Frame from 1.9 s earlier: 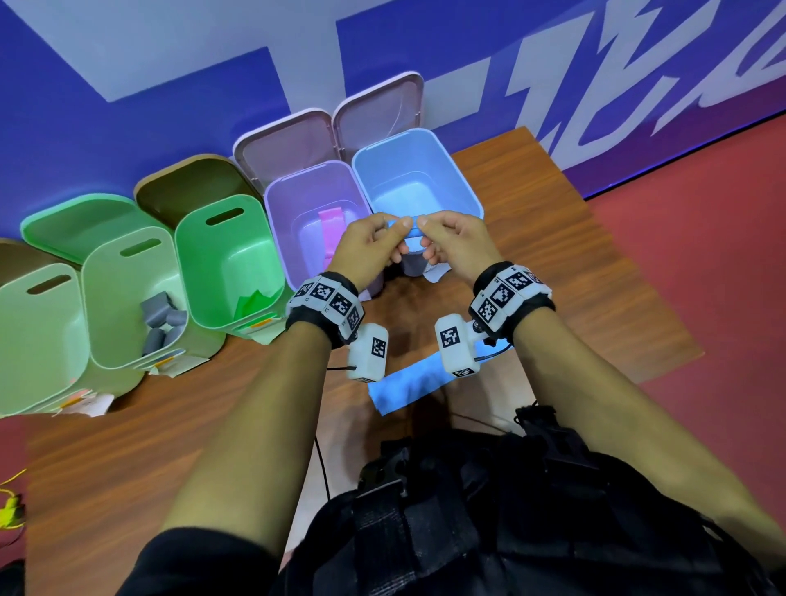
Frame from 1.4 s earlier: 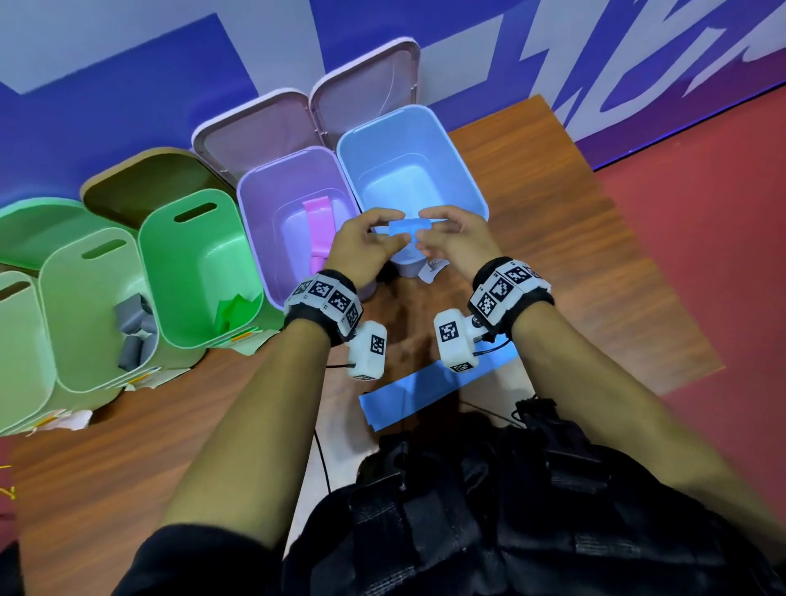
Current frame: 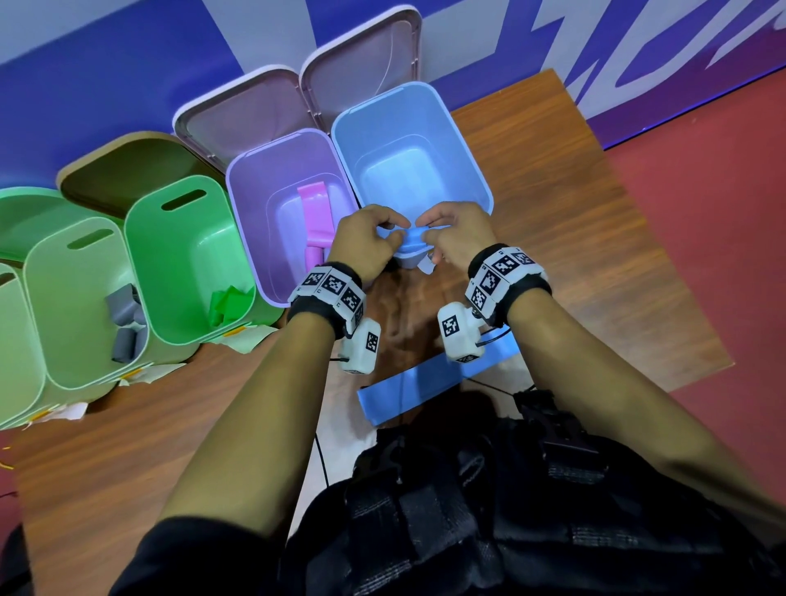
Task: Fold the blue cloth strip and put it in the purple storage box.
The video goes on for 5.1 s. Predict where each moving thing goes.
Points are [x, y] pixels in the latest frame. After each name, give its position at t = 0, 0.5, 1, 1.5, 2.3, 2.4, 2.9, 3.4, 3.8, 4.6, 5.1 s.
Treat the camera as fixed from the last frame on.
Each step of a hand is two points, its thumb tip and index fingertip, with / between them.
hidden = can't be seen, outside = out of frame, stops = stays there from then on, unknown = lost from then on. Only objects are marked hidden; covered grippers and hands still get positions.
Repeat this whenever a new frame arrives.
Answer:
blue cloth strip: [437, 375] [437, 375] [437, 375] [437, 375] [460, 356] [459, 357] [460, 337] [371, 305] [354, 290] [354, 272] [340, 275]
left hand: [395, 231]/[405, 226] [393, 226]/[409, 227] [388, 258]/[402, 256] [357, 364]/[372, 358] [361, 410]/[367, 398] [360, 406]/[366, 398] [351, 343]/[351, 344] [319, 296]/[314, 294] [308, 288]/[300, 288] [322, 318]/[319, 315] [285, 287]/[293, 290]
right hand: [431, 236]/[420, 228] [436, 228]/[419, 232] [421, 249]/[412, 254] [382, 353]/[375, 358] [364, 415]/[364, 403] [368, 412]/[366, 403] [363, 341]/[360, 343] [340, 285]/[329, 285] [326, 280]/[319, 285] [334, 274]/[322, 267] [340, 338]/[332, 304]

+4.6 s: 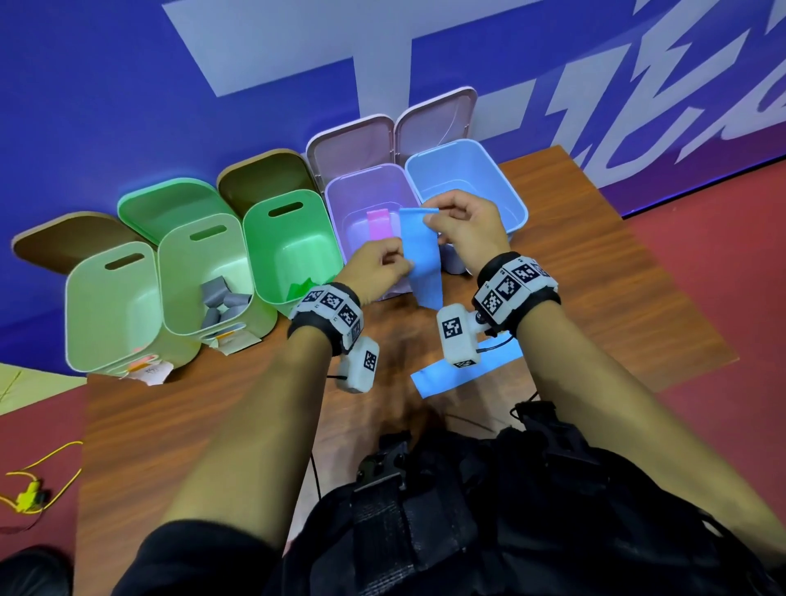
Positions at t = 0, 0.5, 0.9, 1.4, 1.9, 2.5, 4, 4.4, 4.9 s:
blue cloth strip: [421, 256] [408, 260] [410, 259] [398, 259] [395, 259] [415, 239] [415, 264] [415, 259] [407, 256]
left hand: [414, 260]/[406, 266] [387, 240]/[397, 236] [390, 235]/[399, 257] [402, 245]/[397, 244] [400, 225]/[384, 235] [398, 244]/[402, 231] [407, 236]/[408, 230] [404, 230]/[404, 225] [400, 229]/[400, 222]
right hand: [430, 222]/[426, 212] [425, 277]/[414, 262] [421, 255]/[424, 252] [420, 241]/[419, 234] [405, 253]/[416, 236] [423, 239]/[421, 224] [418, 236]/[423, 227] [416, 230]/[417, 220] [416, 229]/[416, 217]

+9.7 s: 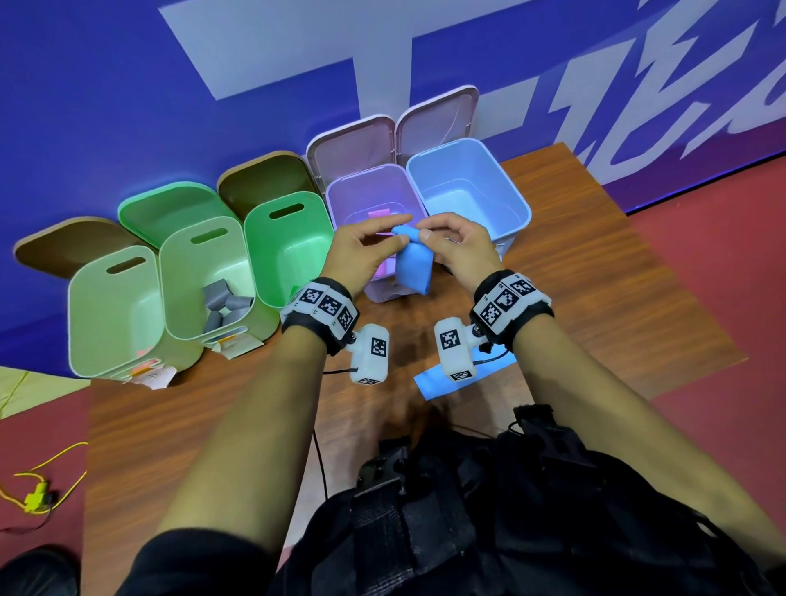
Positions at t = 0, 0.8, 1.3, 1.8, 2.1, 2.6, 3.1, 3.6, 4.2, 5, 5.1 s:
left hand: [403, 240]/[405, 218] [398, 232]/[404, 217] [394, 235]/[397, 220] [393, 236]/[393, 220] [389, 234]/[392, 227] [389, 228]/[394, 235] [390, 233]/[393, 231] [397, 234]/[397, 230] [403, 237]/[402, 226] [402, 236]/[399, 231] [400, 237]/[397, 234]

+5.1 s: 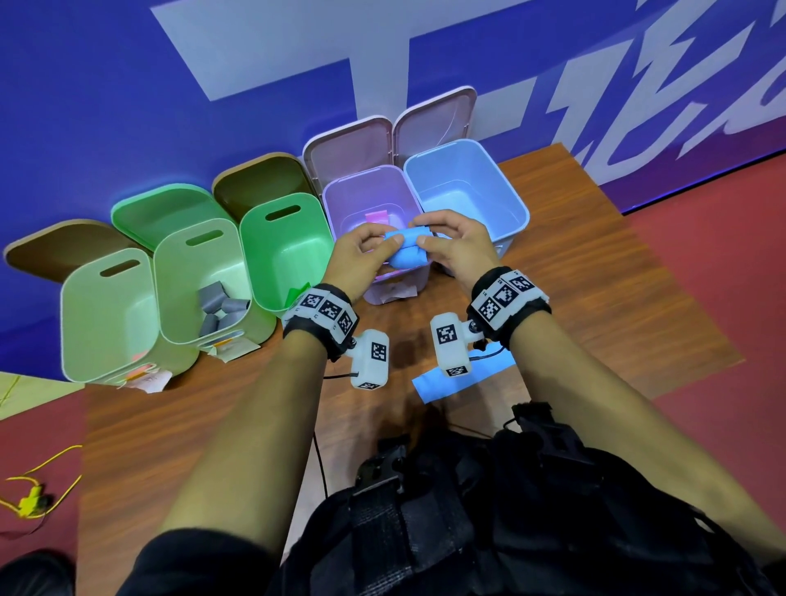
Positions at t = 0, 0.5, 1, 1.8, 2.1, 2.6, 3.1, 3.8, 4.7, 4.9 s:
blue cloth strip: [409, 246] [411, 241] [427, 240] [469, 224] [467, 234] [464, 242] hidden hidden hidden hidden
left hand: [397, 240]/[395, 237] [405, 244]/[402, 241] [423, 245]/[422, 238] [464, 223]/[460, 225] [462, 232]/[461, 228] [452, 233]/[456, 231] [450, 254]/[453, 250] [414, 371]/[422, 362] [461, 344]/[464, 339] [495, 337]/[501, 332]
right hand: [418, 243]/[414, 226] [421, 239]/[418, 226] [442, 231]/[438, 228] [481, 220]/[477, 215] [475, 231]/[474, 225] [471, 238]/[471, 236] [476, 249]/[469, 247] [438, 359]/[431, 356] [475, 347]/[469, 341] [516, 335]/[508, 330]

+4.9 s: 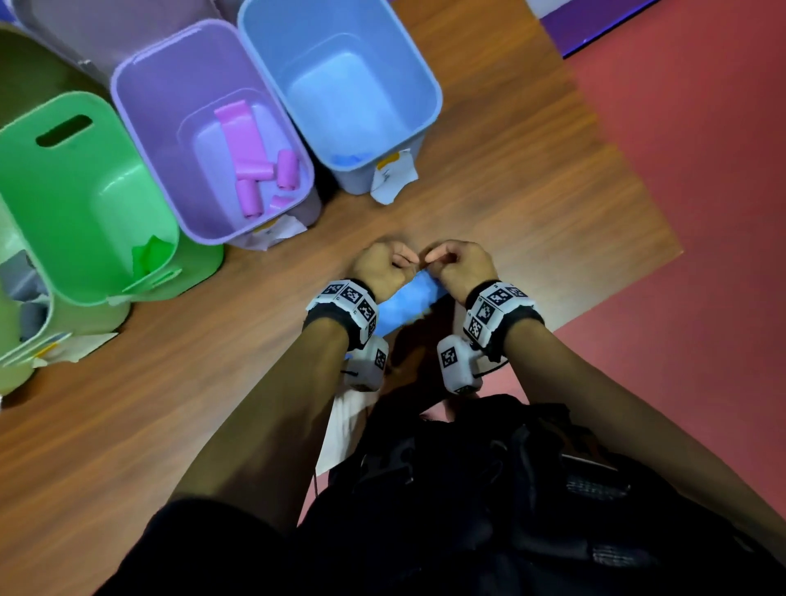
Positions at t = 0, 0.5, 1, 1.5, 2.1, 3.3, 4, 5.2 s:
blue cloth strip: [391, 315] [443, 287] [406, 298] [315, 302] [207, 252] [203, 274] [191, 264] [187, 243]
left hand: [414, 272]/[420, 265] [450, 260]/[468, 252] [404, 237]/[409, 235] [279, 211]/[285, 213] [172, 157]/[185, 172] [171, 166]/[161, 152] [180, 162]/[161, 143] [171, 148]/[158, 132]
right hand: [439, 266]/[428, 262] [470, 265]/[471, 253] [423, 235]/[416, 233] [296, 209]/[293, 212] [203, 163]/[201, 158] [206, 155]/[193, 132] [211, 154]/[198, 133] [194, 146]/[175, 118]

